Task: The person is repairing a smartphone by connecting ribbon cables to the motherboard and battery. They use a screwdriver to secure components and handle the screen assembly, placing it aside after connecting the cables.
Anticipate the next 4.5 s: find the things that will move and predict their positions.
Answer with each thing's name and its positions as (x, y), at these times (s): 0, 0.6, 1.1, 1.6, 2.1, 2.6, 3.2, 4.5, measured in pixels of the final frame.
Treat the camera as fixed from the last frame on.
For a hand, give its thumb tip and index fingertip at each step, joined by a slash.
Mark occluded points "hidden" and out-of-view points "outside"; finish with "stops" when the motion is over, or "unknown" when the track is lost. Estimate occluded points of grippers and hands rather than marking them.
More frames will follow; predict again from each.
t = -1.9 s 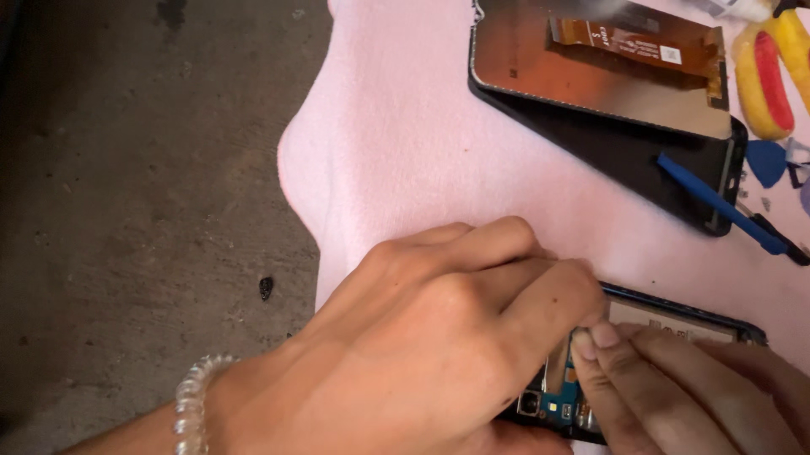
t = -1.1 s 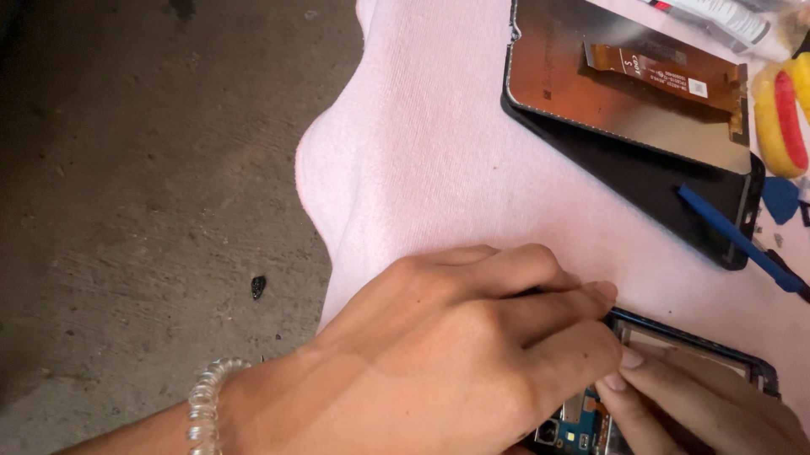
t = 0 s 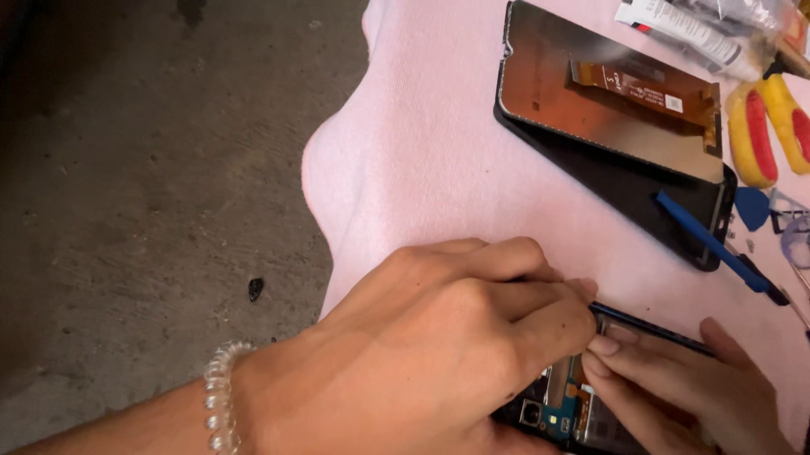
opened black smartphone body: (607, 389) (605, 388) (604, 385) (603, 375) (603, 369) (612, 370) (628, 356) (627, 369)
orange ribbon cable: (607, 399) (619, 409) (618, 413) (618, 418) (617, 422) (612, 417) hidden (644, 367)
left hand: outside/(552, 344) (538, 392)/(565, 332) (549, 395)/(569, 332) (579, 358)/(573, 314) (601, 371)/(597, 319) (517, 421)/(546, 387) (580, 370)/(575, 346) (531, 436)/(547, 400)
right hand: (605, 383)/(598, 358) (622, 414)/(612, 384) (625, 426)/(611, 387) (622, 420)/(607, 377) (617, 407)/(606, 374) (617, 400)/(601, 377) (592, 390)/(606, 358) (621, 389)/(588, 355)

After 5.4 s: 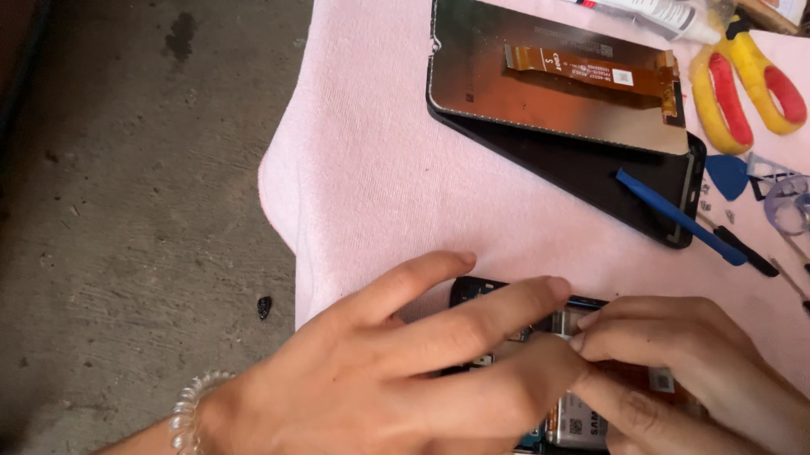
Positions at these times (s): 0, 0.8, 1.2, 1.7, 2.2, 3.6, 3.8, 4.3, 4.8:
opened black smartphone body: (576, 377) (574, 359) (581, 373) (581, 375) (584, 376) (583, 375) (582, 375) (578, 376) (579, 370)
left hand: (503, 440)/(485, 418) (463, 387)/(448, 405) (484, 431)/(468, 430) (516, 423)/(524, 411) (545, 442)/(537, 419) (504, 395)/(510, 383) (506, 393)/(511, 381) (513, 400)/(498, 394) (495, 416)/(507, 403)
right hand: (595, 393)/(592, 351) (626, 358)/(587, 331) (599, 407)/(581, 362) (596, 406)/(584, 342) (582, 388)/(570, 311) (568, 393)/(559, 355) (569, 397)/(556, 362) (564, 398)/(554, 365) (593, 380)/(571, 344)

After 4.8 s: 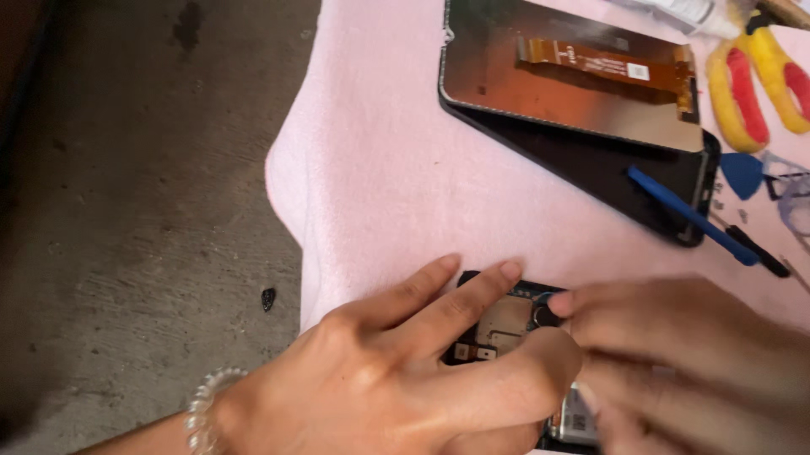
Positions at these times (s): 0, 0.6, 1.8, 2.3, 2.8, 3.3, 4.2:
opened black smartphone body: (585, 370) (590, 375) (586, 378) (601, 384) (629, 391) (638, 391) (622, 396)
orange ribbon cable: (626, 369) (634, 370) (628, 365) (644, 367) (669, 342) (683, 341) hidden
left hand: (499, 417)/(511, 404) (523, 414)/(538, 363) (498, 422)/(552, 281) (521, 405)/(593, 311) (557, 436)/(595, 259) (540, 408)/(621, 217) (540, 368)/(645, 238)
right hand: (596, 379)/(574, 344) (590, 395)/(574, 368) (568, 391)/(551, 355) (623, 371)/(615, 348) (654, 336)/(652, 279) (637, 330)/(632, 250) (674, 370)/(647, 343)

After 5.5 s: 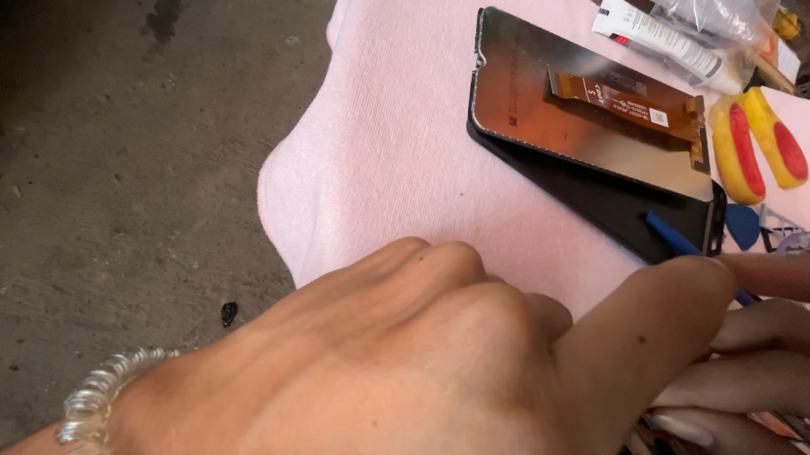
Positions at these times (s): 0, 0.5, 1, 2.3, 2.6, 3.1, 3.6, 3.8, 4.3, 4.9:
opened black smartphone body: (658, 440) (650, 440) (632, 437) (644, 414) (643, 419) (615, 417) (619, 422) (620, 424) (613, 424) (621, 428)
left hand: (575, 402)/(699, 275) (597, 430)/(652, 340) (576, 434)/(588, 370) (611, 416)/(594, 416) (658, 431)/(644, 411) (571, 382)/(584, 373) (593, 424)/(557, 408) (578, 413)/(591, 400) (569, 413)/(574, 376) (602, 413)/(591, 385)
right hand: (657, 435)/(635, 403) (656, 436)/(636, 405) (655, 434)/(636, 401) (641, 425)/(604, 382) (625, 438)/(607, 401) (628, 425)/(615, 397) (665, 416)/(646, 398) (655, 424)/(639, 403) (646, 425)/(637, 403) (662, 410)/(652, 379)

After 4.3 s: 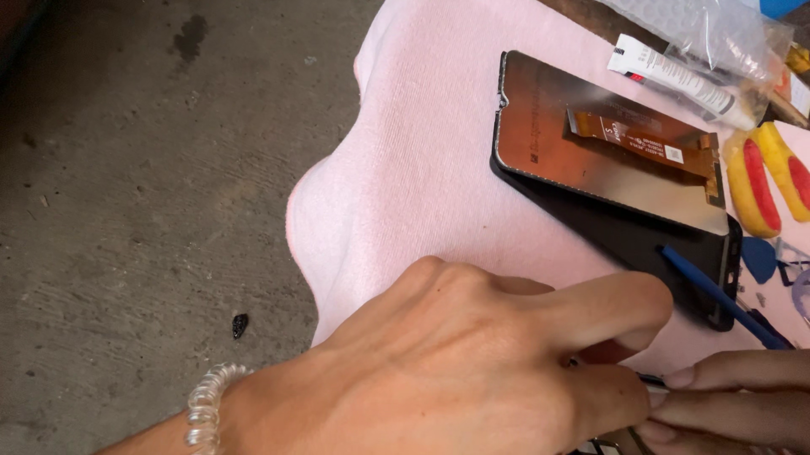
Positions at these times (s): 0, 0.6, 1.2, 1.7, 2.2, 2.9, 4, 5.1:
left hand: (582, 429)/(585, 395) (612, 429)/(601, 403) (560, 430)/(569, 409) (576, 427)/(569, 396) (576, 433)/(554, 394) (554, 410)/(581, 345) (549, 440)/(582, 402) (529, 442)/(573, 387)
right hand: (652, 445)/(643, 423) (667, 431)/(658, 400) outside/(627, 407) outside/(630, 418) (645, 442)/(636, 397) (608, 430)/(607, 402) (618, 438)/(617, 416) (620, 435)/(604, 395)

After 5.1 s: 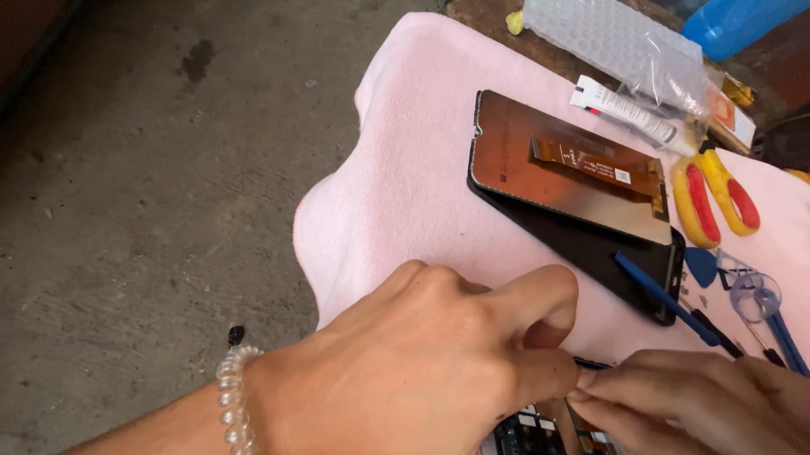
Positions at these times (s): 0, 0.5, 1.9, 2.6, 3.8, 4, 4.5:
opened black smartphone body: (585, 427) (589, 429) (589, 430) (588, 427) (633, 420) (652, 426) (646, 420)
orange ribbon cable: hidden hidden (637, 422) (640, 422) (675, 422) (695, 428) (682, 419)
left hand: (506, 426)/(546, 379) (516, 423)/(546, 388) (516, 427)/(458, 400) (513, 428)/(544, 387) outside/(603, 321) outside/(587, 394) outside/(582, 399)
right hand: (598, 435)/(582, 397) (597, 429)/(599, 402) (604, 414)/(615, 386) (633, 432)/(617, 388) (689, 448)/(712, 356) (715, 454)/(716, 398) (730, 439)/(730, 398)

